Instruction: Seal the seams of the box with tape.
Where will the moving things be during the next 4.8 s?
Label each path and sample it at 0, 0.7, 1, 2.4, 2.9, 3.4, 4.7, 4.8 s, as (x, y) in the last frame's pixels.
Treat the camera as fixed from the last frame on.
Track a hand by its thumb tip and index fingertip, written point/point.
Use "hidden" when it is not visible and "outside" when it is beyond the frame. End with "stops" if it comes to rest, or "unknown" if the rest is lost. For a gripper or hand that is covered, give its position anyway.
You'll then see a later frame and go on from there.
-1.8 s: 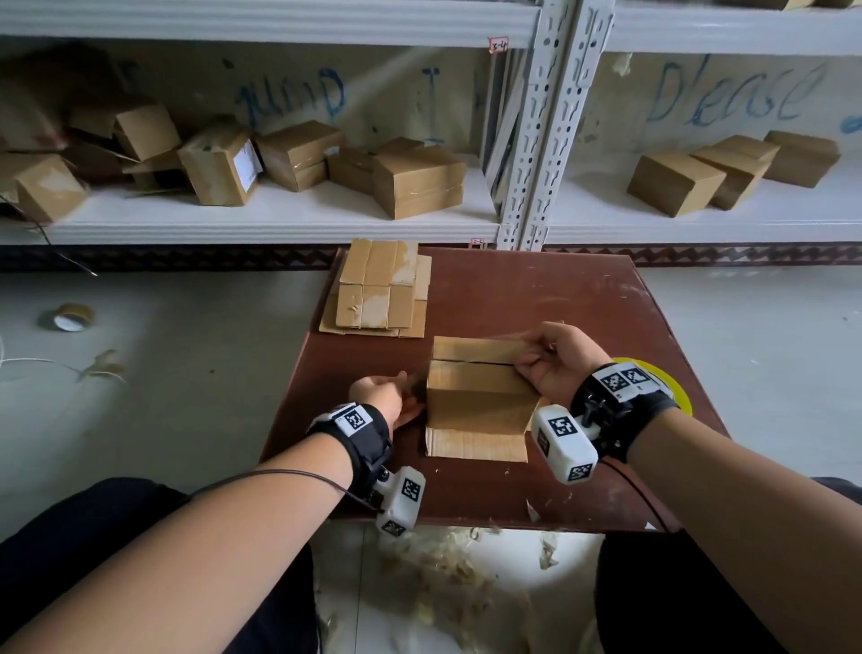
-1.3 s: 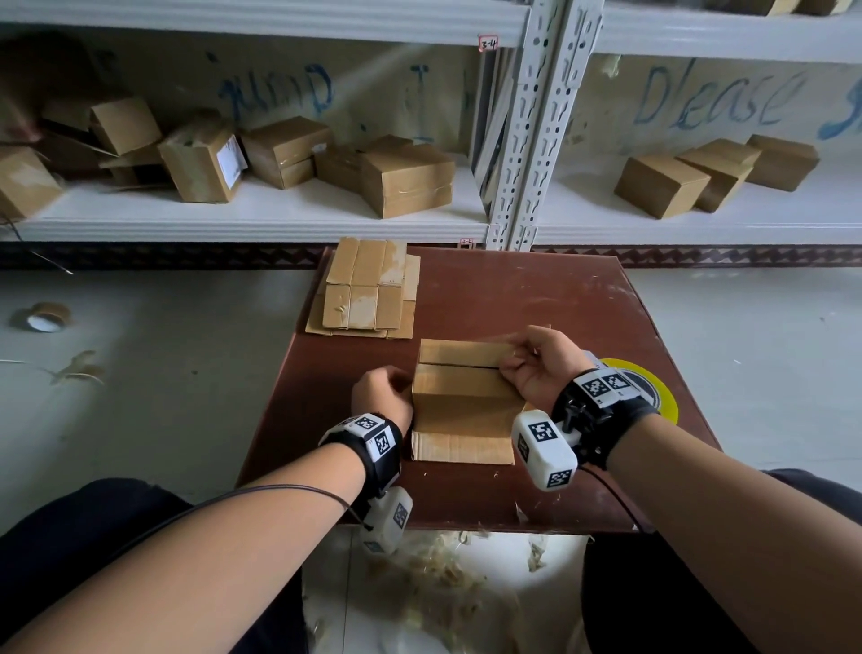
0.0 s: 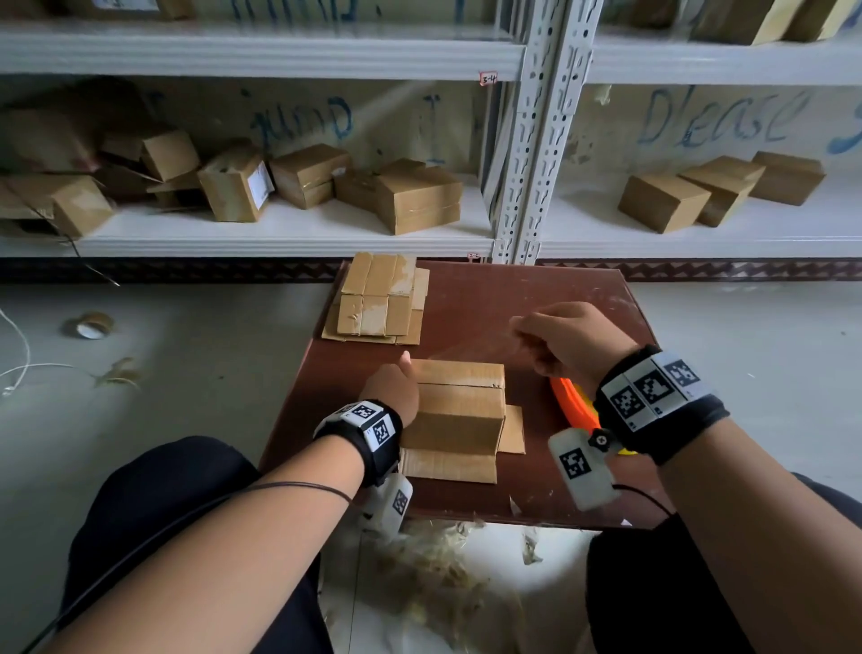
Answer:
small cardboard box: (455, 411) (457, 413) (457, 414) (474, 353) (471, 335) (482, 330) (459, 335) (458, 329)
strip of clear tape: (461, 342) (481, 372) (477, 377) hidden hidden hidden hidden hidden
left hand: (403, 352)/(398, 387) (407, 351)/(400, 393) (406, 352)/(399, 395) (469, 325)/(434, 361) (449, 300)/(432, 325) (461, 306)/(458, 315) (408, 299)/(453, 333) (420, 309)/(447, 328)
right hand: (513, 320)/(513, 338) (542, 348)/(543, 378) (543, 371)/(542, 396) (481, 332)/(516, 333) (515, 303)/(515, 320) (518, 302)/(524, 323) (498, 323)/(508, 288) (493, 325)/(505, 287)

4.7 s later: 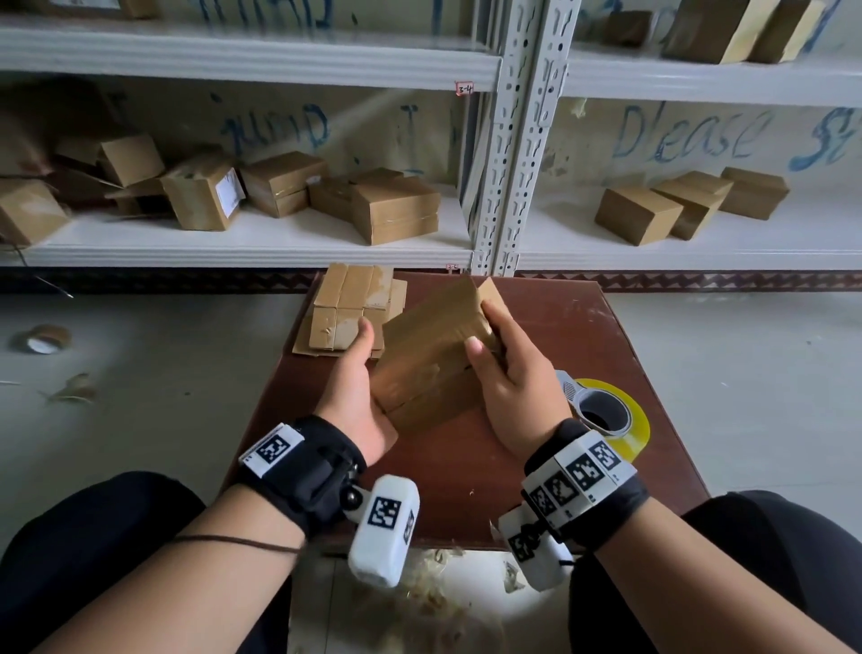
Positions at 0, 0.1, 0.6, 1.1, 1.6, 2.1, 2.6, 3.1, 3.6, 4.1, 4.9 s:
small cardboard box: (434, 353) (432, 346) (449, 350) (441, 370) (445, 351) (441, 353) (438, 345) (436, 340) (437, 350) (438, 341) (433, 354)
left hand: (379, 315)/(429, 350) (393, 325)/(421, 344) (421, 330)/(425, 352) (422, 338)/(384, 396) (426, 336)/(401, 363) (430, 337)/(388, 382) (428, 331)/(403, 323) (429, 329)/(392, 315) (434, 338)/(390, 330) (432, 343)/(401, 347) (407, 316)/(392, 337)
right hand: (475, 340)/(484, 302) (469, 342)/(482, 301) (495, 315)/(487, 327) (473, 332)/(483, 372) (449, 349)/(496, 367) (447, 361)/(481, 360) (434, 364)/(481, 368) (458, 336)/(488, 363) (449, 342)/(501, 373) (433, 344)/(486, 337) (440, 327)/(474, 309)

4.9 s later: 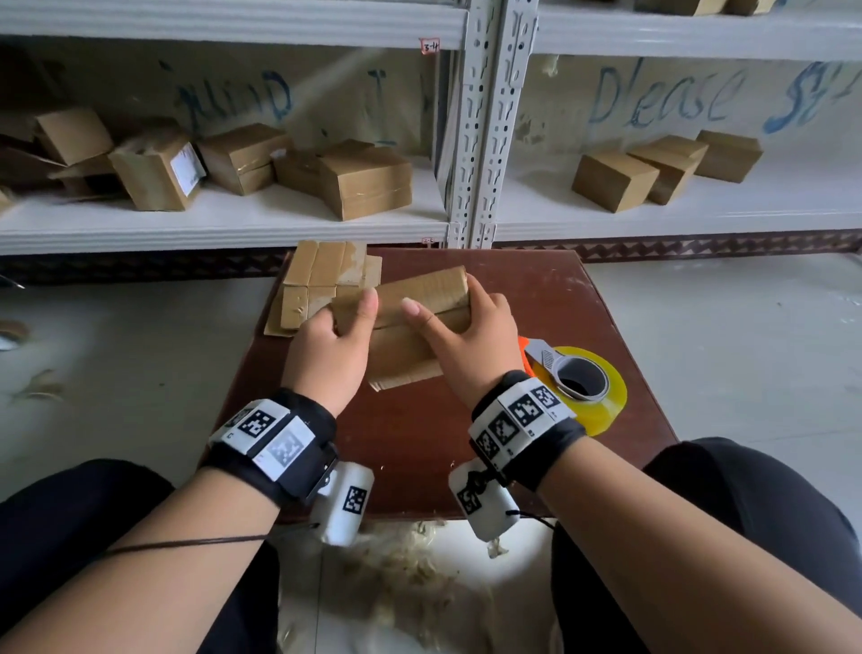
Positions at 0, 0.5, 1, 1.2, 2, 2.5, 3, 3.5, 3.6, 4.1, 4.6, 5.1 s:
small cardboard box: (404, 326) (405, 340) (394, 304) (397, 310) (406, 340) (399, 344) (395, 351) (387, 313) (385, 306) (404, 301) (420, 293) (413, 306)
left hand: (374, 287)/(362, 312) (372, 296)/(337, 349) (361, 267)/(330, 286) (361, 266)/(347, 301) (384, 331)/(405, 342) (367, 339)/(390, 352) (359, 340)/(384, 357) (406, 301)/(327, 261) (395, 293)/(324, 250) (381, 274)/(340, 238) (384, 281)/(355, 267) (395, 296)/(347, 278)
right hand: (408, 296)/(447, 279) (407, 300)/(438, 300) (428, 291)/(434, 265) (421, 291)/(430, 264) (392, 320)/(425, 264) (390, 320)/(422, 271) (379, 329)/(417, 280) (462, 289)/(434, 304) (460, 285)/(430, 299) (414, 298)/(415, 299) (466, 274)/(469, 320) (431, 314)/(461, 294)

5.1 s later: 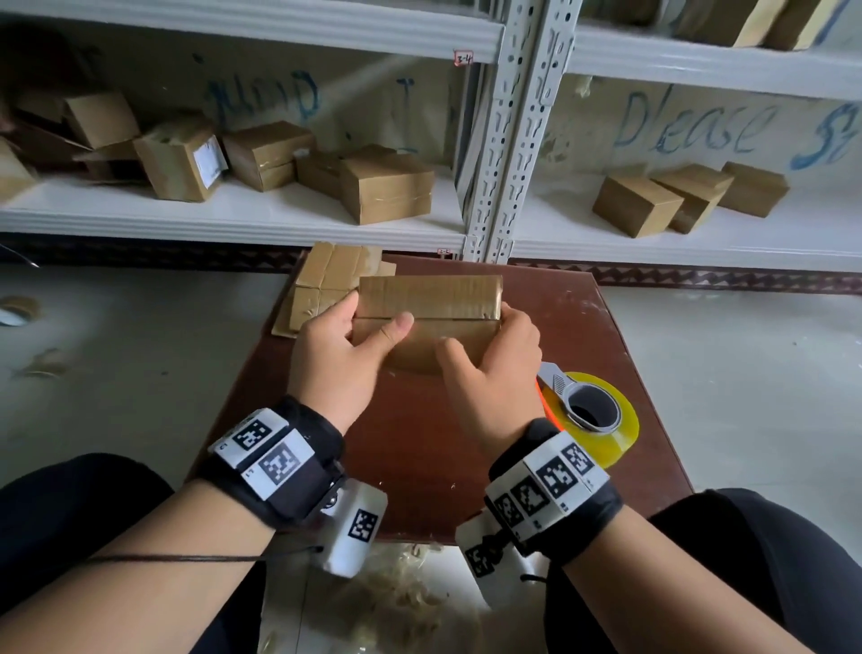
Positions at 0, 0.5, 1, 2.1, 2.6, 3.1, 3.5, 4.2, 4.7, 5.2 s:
small cardboard box: (428, 321) (448, 318) (449, 312) (427, 335) (451, 317) (429, 319) (418, 321) (436, 333) (435, 341) (414, 337)
left hand: (410, 310)/(362, 286) (376, 281)/(352, 351) (364, 288)/(392, 313) (346, 277)/(395, 288) (378, 306)/(372, 328) (384, 264)/(392, 282) (366, 253)/(382, 266) (378, 283)/(386, 292) (412, 308)/(364, 369) (367, 297)/(346, 348)
right hand: (447, 332)/(478, 313) (476, 291)/(505, 290) (491, 289)/(496, 284) (502, 282)/(465, 295) (537, 260)/(491, 273) (515, 273)/(478, 300) (502, 279)/(448, 291) (505, 289)/(487, 310) (464, 317)/(468, 328) (462, 324)/(483, 372)

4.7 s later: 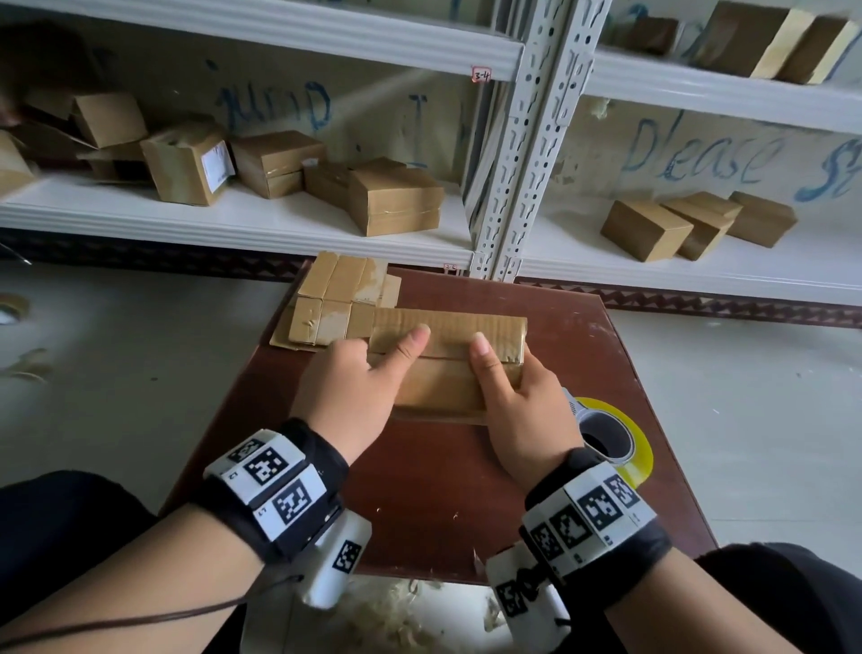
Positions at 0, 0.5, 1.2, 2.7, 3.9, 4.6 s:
small cardboard box: (447, 361) (424, 356) (452, 293) (432, 345) (423, 341) (412, 320)
left hand: (425, 325)/(369, 388) (376, 311)/(351, 365) (434, 334)/(379, 317) (379, 276)/(358, 329) (352, 285)/(341, 333) (340, 257)/(342, 299)
right hand: (479, 336)/(480, 348) (475, 344)/(496, 397) (476, 330)/(489, 320) (493, 305)/(479, 316) (478, 327)/(473, 365) (482, 321)/(470, 318)

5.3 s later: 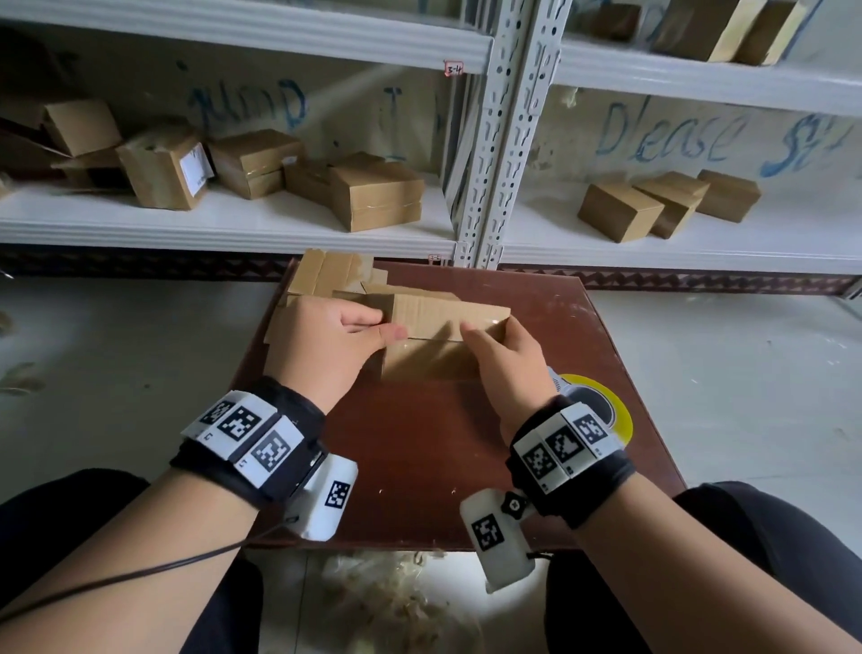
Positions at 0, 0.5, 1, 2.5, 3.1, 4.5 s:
small cardboard box: (438, 333) (411, 308) (404, 300) (425, 269) (408, 315) (401, 357)
left hand: (406, 327)/(384, 317) (350, 275)/(342, 283) (357, 257)/(344, 257) (358, 301)/(356, 282) (350, 330)/(358, 320) (293, 297)/(298, 292)
right hand: (462, 319)/(472, 333) (466, 312)/(459, 290) (463, 326)/(472, 306) (477, 320)/(488, 304) (437, 355)/(443, 322) (496, 324)/(495, 324)

